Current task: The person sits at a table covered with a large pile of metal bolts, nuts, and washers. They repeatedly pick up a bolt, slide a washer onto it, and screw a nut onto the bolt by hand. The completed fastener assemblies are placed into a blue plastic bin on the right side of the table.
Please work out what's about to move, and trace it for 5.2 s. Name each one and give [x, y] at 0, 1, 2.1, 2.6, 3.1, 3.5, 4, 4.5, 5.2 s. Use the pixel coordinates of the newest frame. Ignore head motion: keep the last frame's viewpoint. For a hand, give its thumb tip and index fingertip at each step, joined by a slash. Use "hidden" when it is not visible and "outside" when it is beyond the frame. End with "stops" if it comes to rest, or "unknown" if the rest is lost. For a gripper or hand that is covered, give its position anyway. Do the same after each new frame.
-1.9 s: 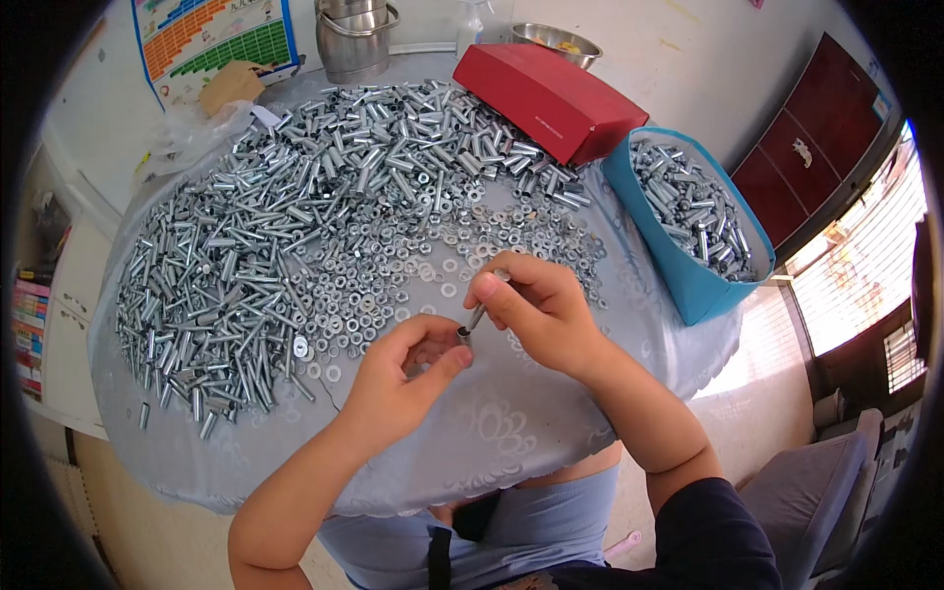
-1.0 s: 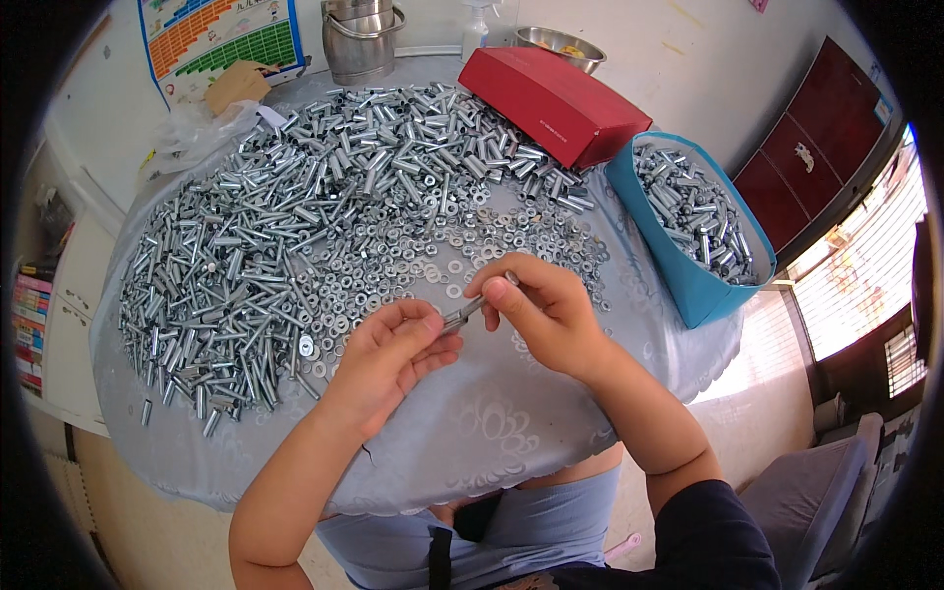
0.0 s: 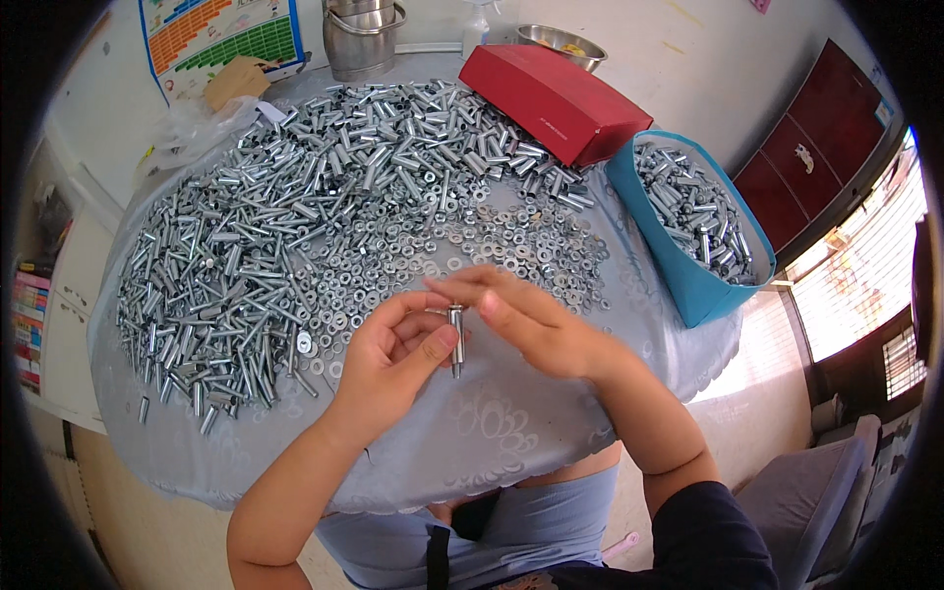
steel bolt: [457, 336] [485, 346] [493, 372] [491, 370] [486, 365] [457, 385] [450, 362] [453, 358] [468, 374]
steel anchor sleeve: [457, 338] [473, 343] [486, 369] [484, 367] [482, 366] [448, 387] [431, 365] [436, 361] [453, 376]
flat steel washer: hidden [573, 340] [520, 383] [511, 377] [499, 368] [472, 379] [454, 362] [458, 359] [474, 372]
small lock washer: hidden hidden hidden hidden hidden hidden [579, 341] [574, 341] [490, 373]
left hand: [449, 334]/[449, 300] [445, 335]/[445, 336] [464, 359]/[456, 358] [459, 352]/[457, 360] [457, 349]/[456, 359] [457, 334]/[462, 407] [429, 315]/[398, 382] [438, 314]/[405, 380] [452, 328]/[424, 397]
right hand: [473, 310]/[440, 286] [586, 349]/[588, 328] [529, 385]/[527, 368] [517, 384]/[515, 369] [497, 375]/[509, 359] [474, 384]/[486, 375] [590, 343]/[593, 328] [580, 348]/[584, 340] [501, 379]/[501, 375]

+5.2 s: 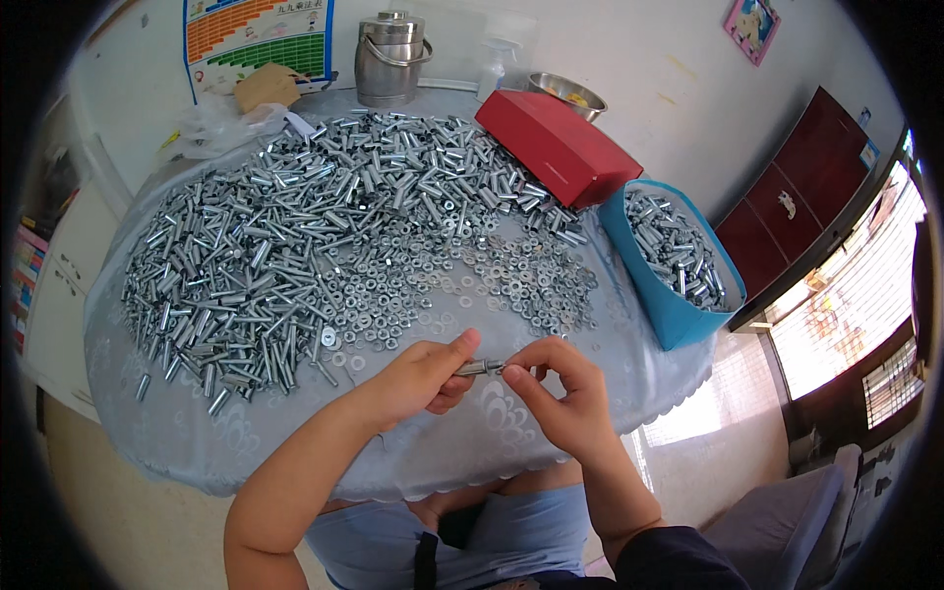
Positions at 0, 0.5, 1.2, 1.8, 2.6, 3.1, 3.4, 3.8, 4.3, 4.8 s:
steel bolt: [484, 367] [485, 366] [489, 366] [486, 369] [463, 370] [435, 333] [437, 339] [435, 337] [444, 342] [444, 344]
steel anchor sleeve: [470, 369] [469, 368] [474, 367] [472, 369] [459, 368] [431, 333] [434, 339] [430, 336] [438, 341] [440, 343]
flat steel washer: [488, 367] [487, 366] [489, 367] [489, 369] [471, 371] [442, 332] [442, 335] [442, 337] [448, 342] [450, 344]
steel hex nut: hidden hidden [568, 341] [543, 346] [478, 371] [451, 331] [447, 339] [450, 335] [456, 340] [457, 343]
left hand: [473, 327]/[443, 387] [474, 325]/[440, 384] [478, 329]/[444, 386] [479, 330]/[445, 386] [453, 340]/[435, 375] [416, 305]/[407, 352] [417, 309]/[407, 348] [414, 310]/[407, 349] [425, 310]/[410, 350] [427, 316]/[414, 353]
right hand: [512, 373]/[512, 369] [510, 361]/[509, 357] [571, 351]/[580, 338] [543, 360]/[549, 343] [475, 371]/[483, 358] [444, 343]/[449, 336] [446, 323]/[461, 362] [456, 337]/[454, 338] [455, 343]/[460, 358] [453, 345]/[464, 357]

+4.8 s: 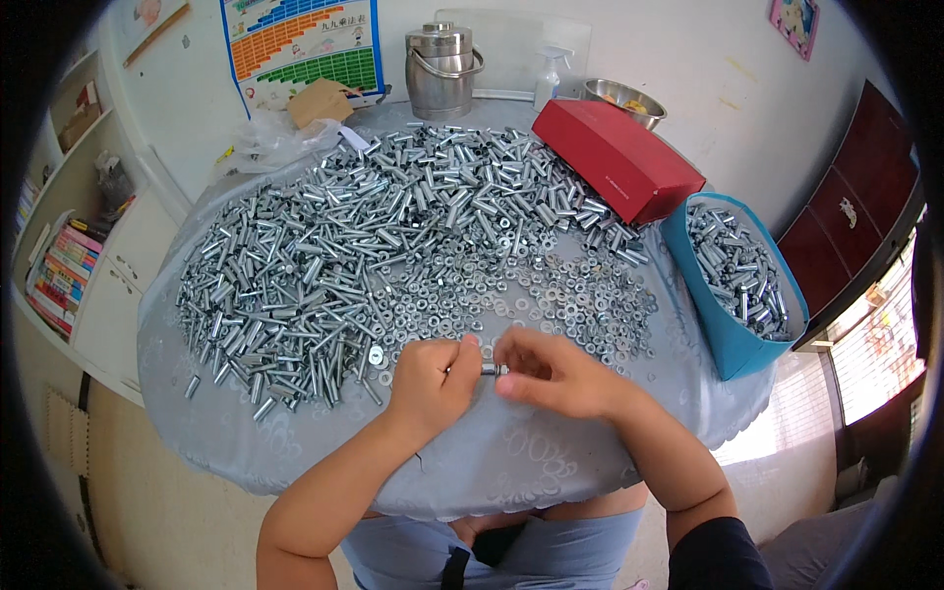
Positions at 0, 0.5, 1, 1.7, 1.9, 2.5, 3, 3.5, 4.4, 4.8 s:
right hand: [497, 373]/[510, 385] [494, 379]/[498, 381] [493, 393]/[499, 392] [488, 389]/[497, 400] [494, 369]/[500, 384] [489, 383]/[512, 401] [490, 384]/[506, 374] [491, 366]/[530, 400] [654, 233]/[642, 243] [624, 250]/[616, 255]

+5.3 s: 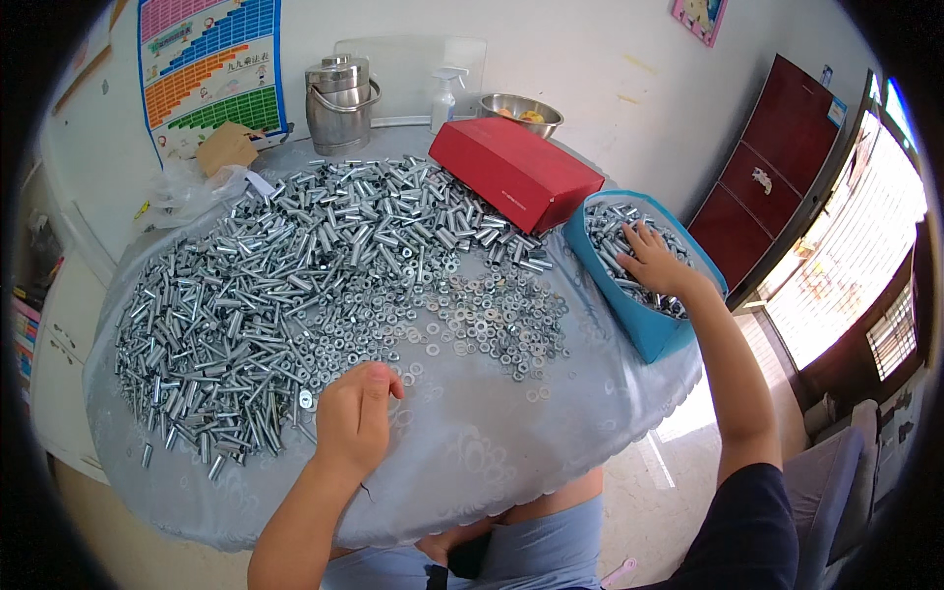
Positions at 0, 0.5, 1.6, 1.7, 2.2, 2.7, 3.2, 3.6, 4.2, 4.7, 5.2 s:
steel anchor sleeve: hidden hidden hidden hidden hidden hidden hidden hidden [244, 355] [227, 322] [248, 358]
left hand: [375, 368]/[395, 397] [363, 370]/[381, 396] [362, 358]/[372, 386] [371, 363]/[379, 385] [349, 340]/[356, 343] [266, 318]/[279, 314] [198, 319]/[203, 309] [241, 343]/[236, 336] [254, 352]/[245, 347] [240, 334]/[231, 337] [275, 356]/[266, 357]
right hand: [618, 257]/[626, 227] [629, 231]/[621, 213] [638, 245]/[630, 230] [650, 258]/[640, 238] [498, 308]/[484, 292] [401, 393]/[385, 393] [394, 406]/[383, 403] [398, 422]/[384, 418] [400, 421]/[381, 416] [401, 418]/[381, 416] [390, 409]/[371, 390]

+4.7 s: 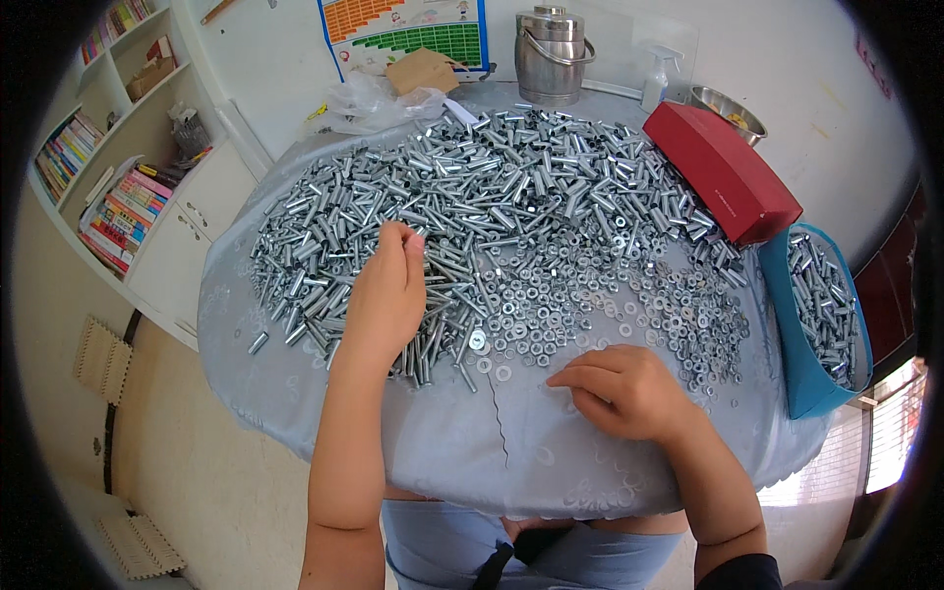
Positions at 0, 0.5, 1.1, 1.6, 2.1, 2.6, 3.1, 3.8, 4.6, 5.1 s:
steel anchor sleeve: [416, 235] [431, 277] [522, 309] [552, 328] [562, 315] [517, 293] [534, 312] [551, 324] [612, 289] [607, 309]
steel bolt: hidden hidden [578, 302] [587, 322] [574, 318] [522, 302] [539, 322] [557, 332] [624, 292] [615, 310]
flat steel washer: hidden hidden hidden hidden hidden [595, 349] [592, 349] [575, 335] [641, 294] [626, 309]
left hand: [428, 251]/[414, 251] [464, 284]/[450, 282] [550, 309]/[549, 298] [563, 343]/[566, 302] [564, 322]/[564, 295] [505, 268]/[525, 267] [526, 285]/[545, 287] [538, 298]/[554, 303] [588, 283]/[607, 293] [584, 299]/[603, 310]
right hand: [580, 391]/[562, 382] [574, 378]/[563, 352] [605, 314]/[597, 299] [614, 311]/[607, 307] [592, 335]/[587, 315] [604, 350]/[605, 337] [598, 357]/[602, 342] [582, 349]/[587, 335] [639, 309]/[642, 284] [636, 315]/[635, 298]

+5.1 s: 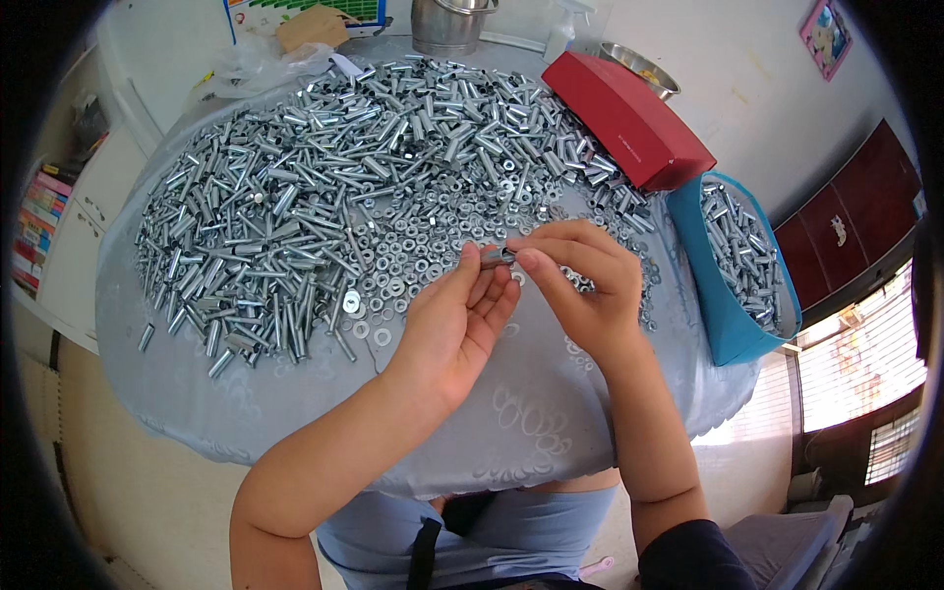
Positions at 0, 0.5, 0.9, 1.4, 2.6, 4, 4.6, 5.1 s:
steel anchor sleeve: [491, 257] [486, 255] [501, 280] [493, 280] [394, 259] [431, 288] [413, 281] [411, 286]
steel bolt: [501, 257] [499, 254] [506, 277] [504, 272] [406, 250] [441, 291] [418, 277] [420, 281]
flat steel washer: [510, 254] [493, 253] [521, 259] [508, 269] [406, 250] [441, 290] hidden hidden
left hand: [464, 247]/[487, 258] [461, 243]/[488, 252] [497, 254]/[494, 307] [490, 255]/[463, 303] [395, 231]/[369, 292] [431, 253]/[402, 305] [420, 248]/[385, 303] [418, 251]/[383, 307]
right hand: [524, 260]/[521, 241] [509, 266]/[510, 241] [524, 261]/[528, 248] [510, 280]/[514, 260] [459, 304]/[452, 288] [468, 308]/[460, 282] [520, 559]/[521, 507] outside/[559, 566]

